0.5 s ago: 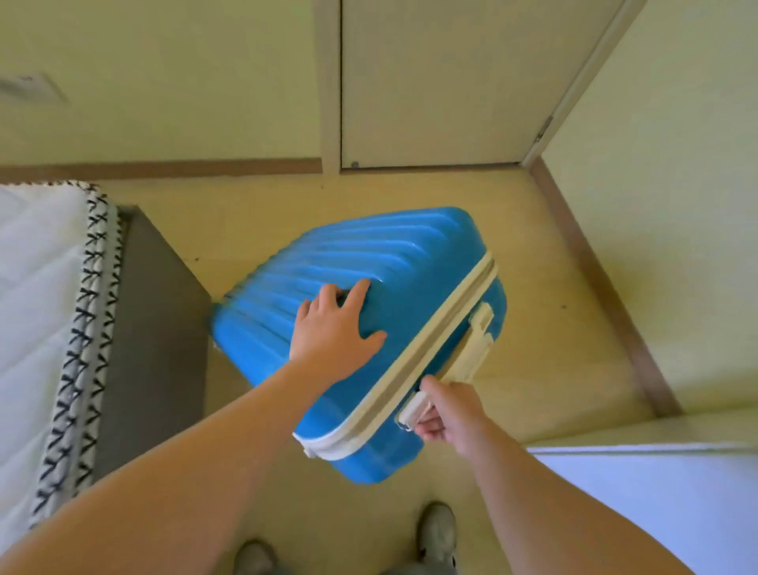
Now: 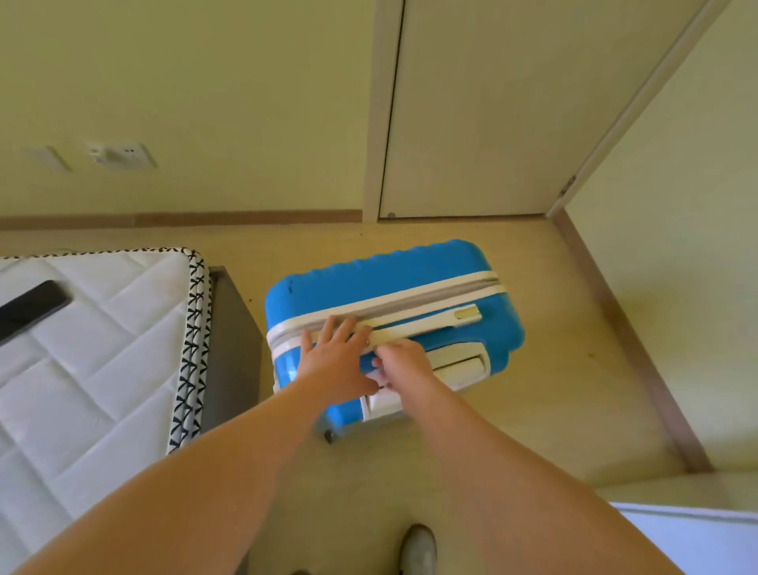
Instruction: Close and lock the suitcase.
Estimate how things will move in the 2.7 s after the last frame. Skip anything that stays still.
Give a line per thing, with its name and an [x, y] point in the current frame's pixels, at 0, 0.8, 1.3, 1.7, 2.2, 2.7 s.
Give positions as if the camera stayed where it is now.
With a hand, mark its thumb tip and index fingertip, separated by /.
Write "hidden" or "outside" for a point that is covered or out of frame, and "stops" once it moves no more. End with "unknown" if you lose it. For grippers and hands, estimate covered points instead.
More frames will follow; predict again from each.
blue hard-shell suitcase: [391, 332] [478, 258] [617, 262] [733, 294] outside outside
left hand: [377, 380]/[373, 325] [438, 298]/[462, 240] [559, 269]/[614, 244] [670, 284]/[735, 276] outside outside
right hand: [380, 353]/[374, 357] [458, 284]/[480, 243] [581, 275]/[631, 253] [697, 292]/outside outside outside

